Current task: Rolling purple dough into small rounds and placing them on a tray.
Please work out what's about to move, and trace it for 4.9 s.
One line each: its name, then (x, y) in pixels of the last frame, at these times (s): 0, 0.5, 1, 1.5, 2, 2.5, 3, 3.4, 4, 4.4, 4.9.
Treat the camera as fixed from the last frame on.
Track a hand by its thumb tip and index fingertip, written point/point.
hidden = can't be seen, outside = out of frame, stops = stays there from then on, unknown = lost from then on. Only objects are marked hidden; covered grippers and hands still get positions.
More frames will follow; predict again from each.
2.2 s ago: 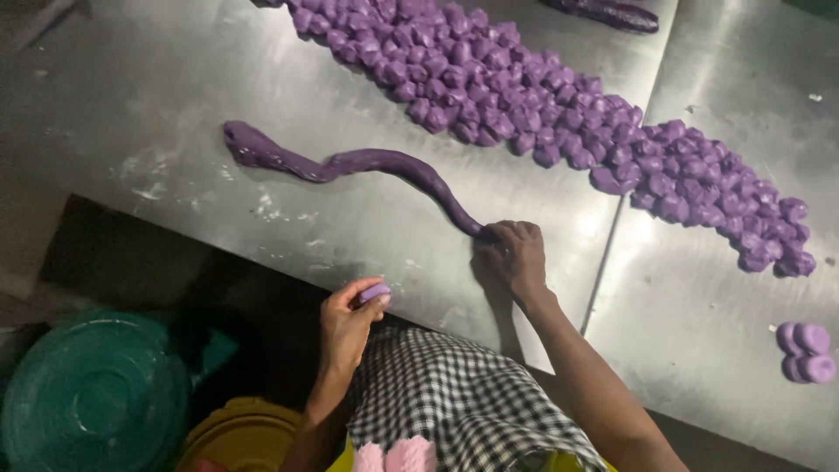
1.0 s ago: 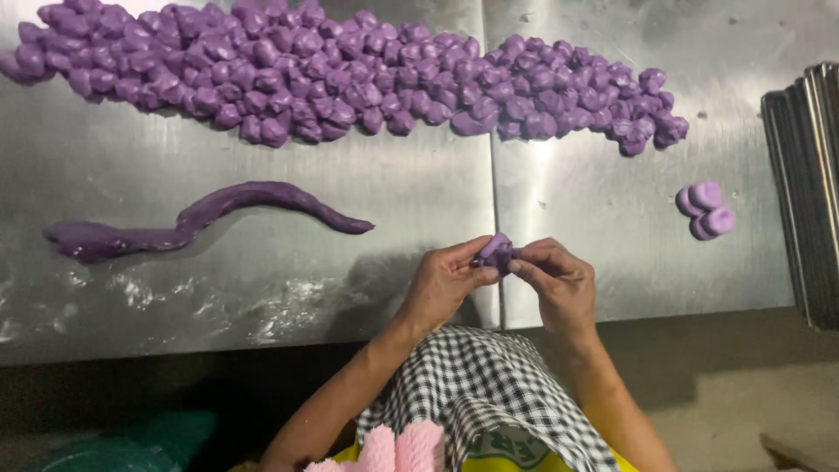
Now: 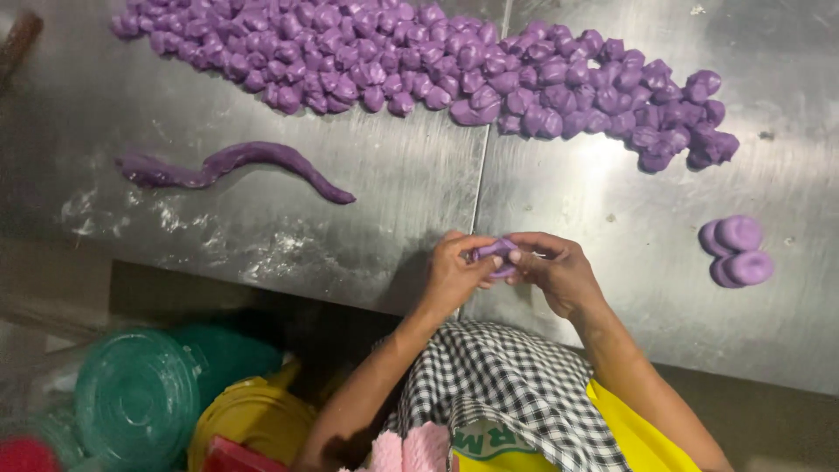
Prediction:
light purple dough round: (499, 256) (510, 257) (513, 261) (508, 260) (540, 283) (577, 284) (568, 270) (625, 353) outside outside outside
bunch of purple dough rounds: (737, 250) (737, 250) (737, 250) (737, 250) (737, 250) (737, 250) (737, 250) (737, 250) outside outside outside
left hand: (493, 259)/(490, 243) (504, 260)/(498, 245) (503, 256)/(508, 246) (508, 274)/(513, 253) (524, 287)/(549, 246) (478, 279)/(491, 265) (509, 269)/(514, 255) (655, 229)/(623, 172) outside outside outside
right hand: (516, 254)/(508, 241) (523, 264)/(514, 238) (519, 288)/(517, 244) (522, 268)/(525, 257) (552, 290)/(552, 277) (600, 242)/(639, 233) (573, 221)/(613, 199) (650, 375)/(657, 351) outside outside outside

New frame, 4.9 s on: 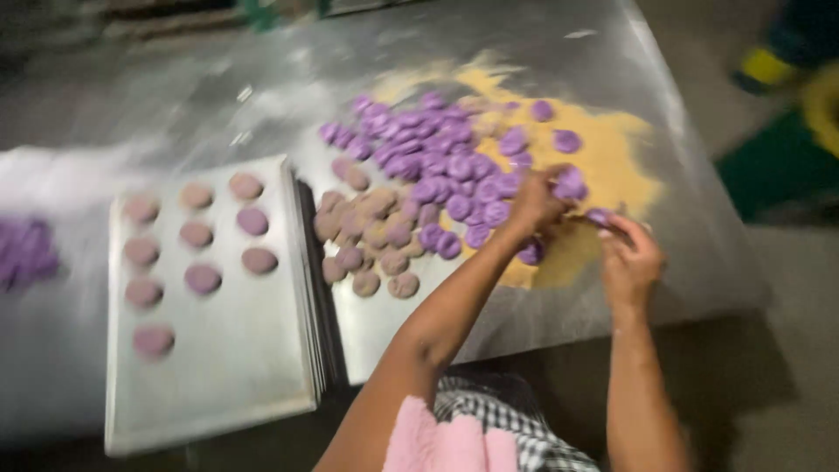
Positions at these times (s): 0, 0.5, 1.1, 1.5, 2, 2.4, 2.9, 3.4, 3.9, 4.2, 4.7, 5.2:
crumb-coated dough round: hidden hidden hidden hidden (405, 301) (430, 301) (265, 295) (236, 286) (235, 293) (243, 283) stops
lightly crumb-coated purple dough round: hidden hidden hidden (448, 245) (459, 280) (477, 268) (336, 274) (272, 264) (289, 266) stops
crumb-coated dough round: (366, 283) (366, 283) (366, 283) (366, 283) (366, 283) (366, 283) (366, 283) (366, 283) (366, 283) (388, 262) (404, 274) (254, 342)
crumb-coated dough round: (404, 285) (404, 285) (404, 285) (404, 285) (404, 285) (404, 285) (404, 285) (404, 285) (404, 285) (431, 266) (434, 271) (345, 307)
left hand: (570, 202)/(562, 167) (386, 278)/(371, 265) (411, 234)/(401, 214) (402, 234)/(398, 217) (410, 308)/(395, 294) (428, 300)/(419, 292) (269, 291)/(245, 282) (284, 311)/(254, 280) (281, 306)/(264, 290) (396, 275)/(380, 270) (402, 275)/(391, 262) (255, 341)/(243, 331)
right hand: (603, 234)/(609, 218) (484, 292)/(479, 285) (430, 234)/(424, 217) (446, 249)/(446, 233) (458, 287)/(457, 268) (474, 274)/(476, 260) (346, 266)/(347, 247) (297, 296)/(279, 264) (327, 294)/(315, 271) (439, 266)/(447, 256) (437, 273)/(437, 257) (353, 312)/(350, 289)

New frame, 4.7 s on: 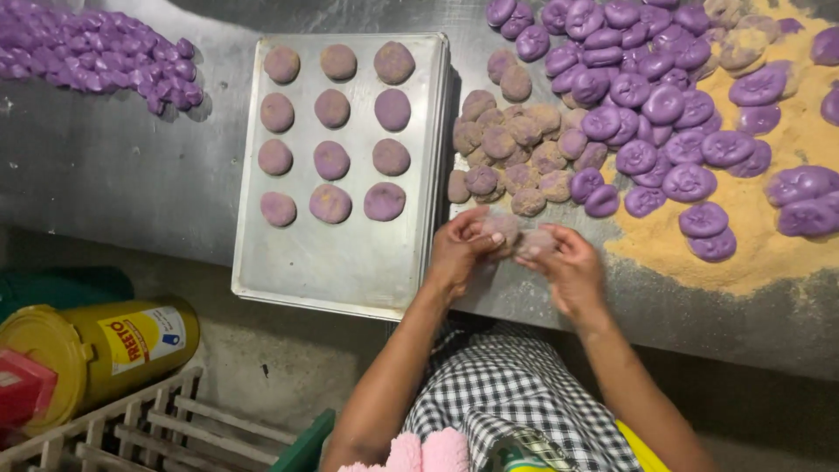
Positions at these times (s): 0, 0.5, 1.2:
crumb-coated dough round: (498, 232) (319, 248) (284, 228)
crumb-coated dough round: (535, 244) (420, 255) (329, 226)
left hand: (496, 236)/(489, 213) (327, 250)/(319, 233) (322, 267)/(299, 227)
right hand: (537, 247)/(544, 226) (429, 262)/(435, 234) (338, 267)/(328, 228)

